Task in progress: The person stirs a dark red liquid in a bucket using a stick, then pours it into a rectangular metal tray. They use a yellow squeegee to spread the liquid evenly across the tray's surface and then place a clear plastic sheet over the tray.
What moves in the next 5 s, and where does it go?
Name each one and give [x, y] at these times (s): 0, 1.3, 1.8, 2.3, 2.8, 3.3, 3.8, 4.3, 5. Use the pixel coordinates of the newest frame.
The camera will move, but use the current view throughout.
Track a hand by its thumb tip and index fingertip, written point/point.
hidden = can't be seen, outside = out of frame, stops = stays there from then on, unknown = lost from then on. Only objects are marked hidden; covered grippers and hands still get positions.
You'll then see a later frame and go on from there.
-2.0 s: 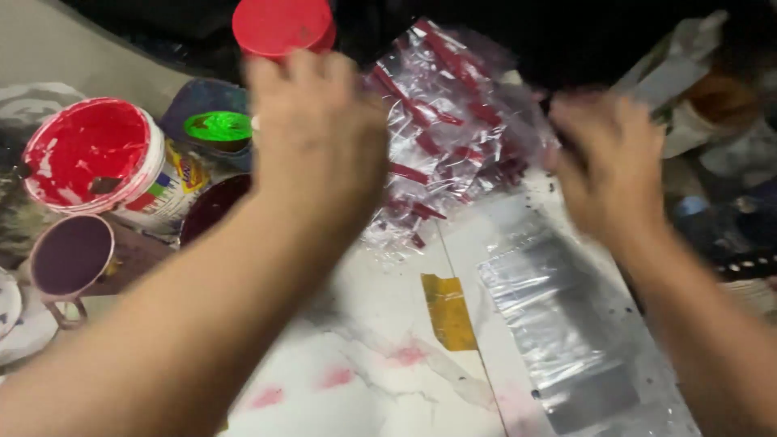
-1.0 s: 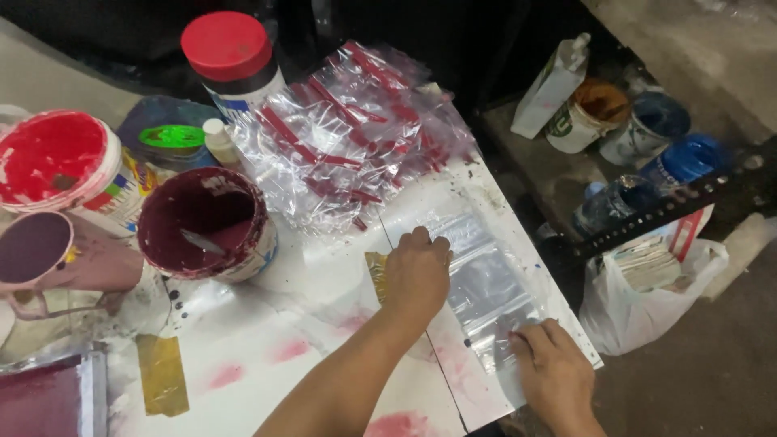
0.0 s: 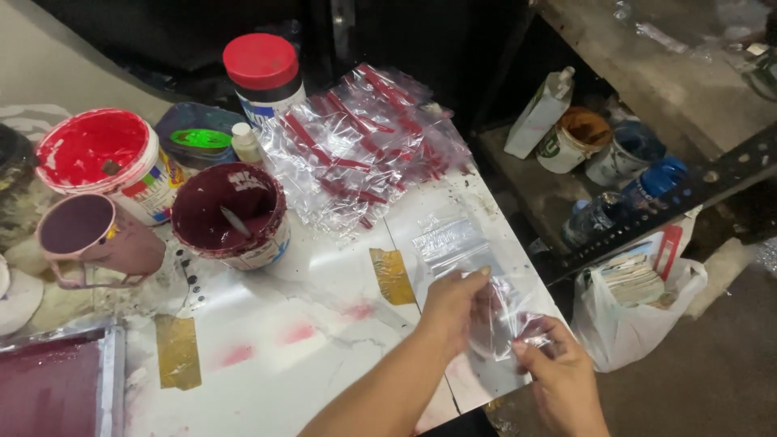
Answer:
clear plastic sheet: [498, 316] [328, 380] [307, 395] [302, 384] [310, 383] [309, 383] [316, 379] stops
left hand: [491, 269]/[487, 279] [223, 415]/[229, 380] [211, 424]/[221, 398] [204, 420]/[213, 390] [214, 417]/[212, 387] [223, 411]/[194, 388] [245, 416]/[228, 389] [276, 425]/[244, 394] [274, 434]/[245, 398]
right hand: [515, 346]/[523, 324] [427, 333]/[422, 299] [413, 327]/[419, 285] [406, 329]/[417, 284] [409, 326]/[420, 285] [442, 327]/[430, 317] [437, 335]/[433, 336] [399, 378]/[396, 353] [402, 377]/[401, 359]

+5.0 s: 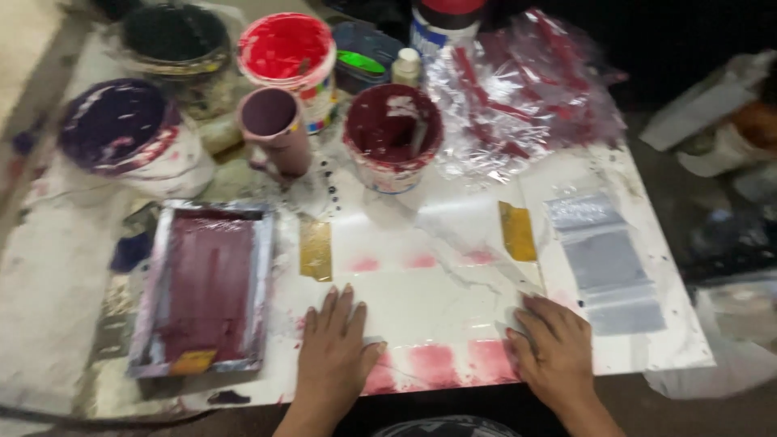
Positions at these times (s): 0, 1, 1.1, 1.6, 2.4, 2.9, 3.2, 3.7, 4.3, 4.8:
left hand: [380, 347]/[363, 308] [395, 340]/[377, 299] [395, 338]/[379, 296] [384, 335]/[374, 298] [375, 335]/[358, 294] [365, 331]/[341, 292] [362, 327]/[336, 290] [387, 343]/[365, 300] [381, 342]/[362, 300] [376, 338]/[362, 300]
right hand: [515, 332]/[517, 315] [497, 344]/[505, 301] [495, 343]/[505, 299] [497, 338]/[515, 296] [499, 338]/[519, 296] [502, 337]/[520, 299] [502, 337]/[520, 299] [503, 343]/[512, 305] [503, 336]/[516, 307] [504, 336]/[515, 306]

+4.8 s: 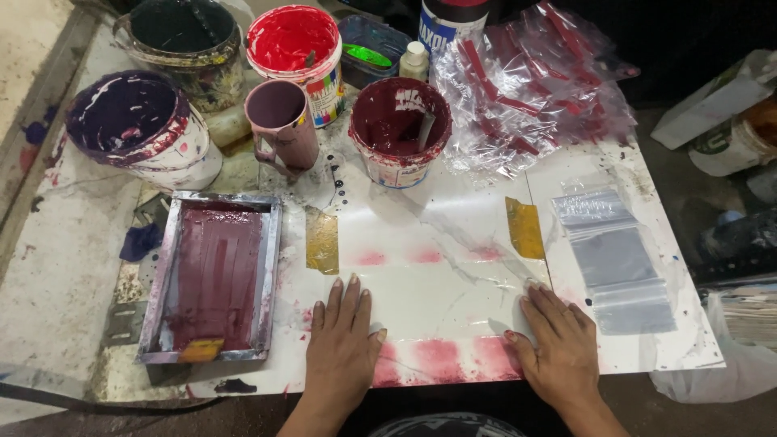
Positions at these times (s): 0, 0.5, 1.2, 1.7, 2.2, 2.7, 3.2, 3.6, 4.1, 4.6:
left hand: [381, 332]/[367, 294] [380, 333]/[366, 294] [384, 333]/[365, 295] [387, 336]/[365, 294] [388, 337]/[365, 294] [388, 337]/[365, 294] [389, 335]/[366, 293] [215, 283]/[199, 267] [162, 281]/[146, 270] [182, 283]/[164, 285]
right hand: [509, 332]/[522, 302] [510, 332]/[523, 302] [509, 331]/[522, 301] [510, 330]/[524, 301] [510, 330]/[525, 300] [510, 331]/[525, 300] [517, 331]/[529, 298] [522, 332]/[536, 303] [338, 330]/[333, 306] [273, 311]/[278, 289]

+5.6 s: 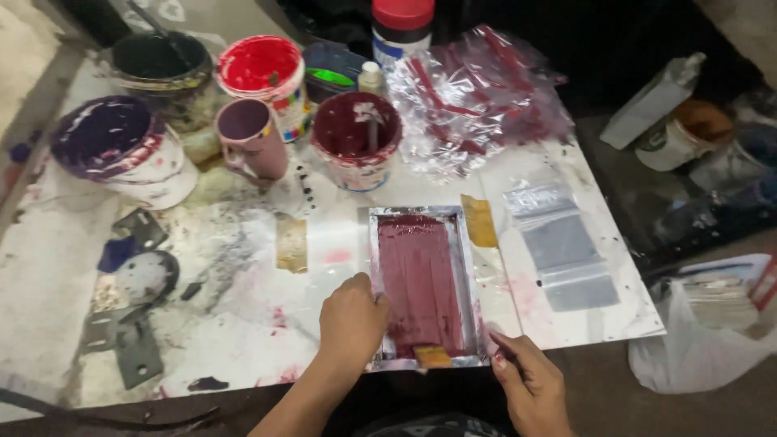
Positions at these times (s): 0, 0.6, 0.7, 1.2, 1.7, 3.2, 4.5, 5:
metal screen frame with dark red ink: [421, 285] [458, 283] [458, 282] [445, 287] [454, 287] stops
left hand: [373, 300]/[365, 308] [410, 298]/[401, 307] [412, 298]/[402, 307] [399, 304]/[387, 313] [409, 304]/[398, 312] [410, 304]/[400, 313] [417, 302]/[401, 314] [420, 318]/[398, 285]
right hand: [499, 357]/[490, 333] [534, 363]/[526, 341] [535, 365]/[527, 341] [529, 377]/[519, 351] [529, 380]/[521, 352] [530, 380]/[522, 352] [528, 379]/[522, 355] [508, 383]/[507, 348]

